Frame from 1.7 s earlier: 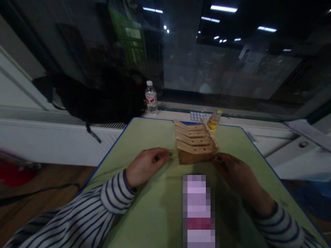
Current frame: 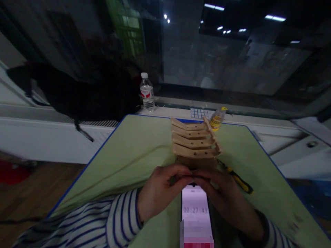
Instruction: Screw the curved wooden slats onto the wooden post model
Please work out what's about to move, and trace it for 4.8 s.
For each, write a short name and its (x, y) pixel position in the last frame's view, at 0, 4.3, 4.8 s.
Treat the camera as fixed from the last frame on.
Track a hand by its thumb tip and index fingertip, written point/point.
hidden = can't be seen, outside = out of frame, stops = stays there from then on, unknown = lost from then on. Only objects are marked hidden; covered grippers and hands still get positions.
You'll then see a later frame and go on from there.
left hand: (190, 178)/(189, 178) (181, 158)/(181, 149) (181, 159)/(181, 150)

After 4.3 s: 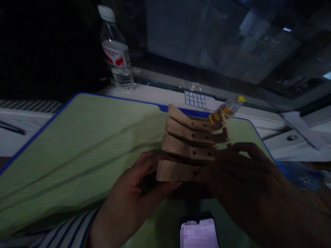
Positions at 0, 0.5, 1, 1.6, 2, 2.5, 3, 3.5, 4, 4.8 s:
yellow and black screwdriver: hidden hidden hidden (250, 199) (239, 183) (292, 185) (323, 156) (239, 153) (231, 152) (229, 153)
left hand: (180, 179)/(179, 162) (179, 179)/(179, 163) (179, 179)/(178, 162) (176, 173)/(171, 154) (173, 186)/(169, 155) (173, 183)/(174, 158) (175, 186)/(177, 159) (171, 188)/(174, 161) stops

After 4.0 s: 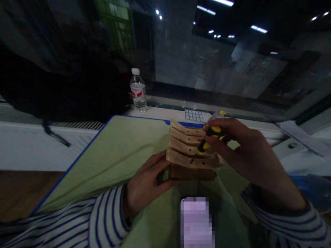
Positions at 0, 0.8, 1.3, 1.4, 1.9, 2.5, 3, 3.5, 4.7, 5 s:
left hand: (176, 182)/(177, 160) (175, 181)/(177, 159) (176, 182)/(177, 159) (175, 181)/(176, 158) (175, 180)/(177, 158) (171, 172)/(168, 155) (196, 153)/(196, 142) (207, 151)/(201, 147) (204, 151)/(200, 151) (205, 152)/(200, 148)
right hand: (209, 141)/(207, 127) (208, 140)/(205, 127) (207, 142)/(204, 129) (207, 143)/(204, 129) (207, 144)/(204, 130) (205, 145)/(203, 131) (204, 145)/(203, 135) (203, 144)/(205, 135) (207, 146)/(201, 132) (208, 145)/(200, 137)

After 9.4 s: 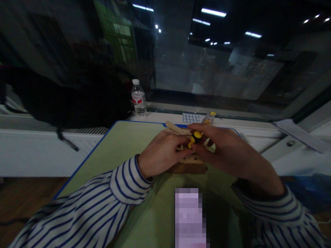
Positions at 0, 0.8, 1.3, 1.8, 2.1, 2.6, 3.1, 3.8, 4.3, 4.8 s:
right hand: (196, 146)/(186, 128) (195, 142)/(189, 134) (193, 142)/(190, 135) (195, 145)/(186, 129) (196, 142)/(188, 136) (195, 141)/(189, 138) (192, 141)/(188, 136) (197, 142)/(186, 132) (195, 140)/(188, 134) (193, 142)/(191, 137)

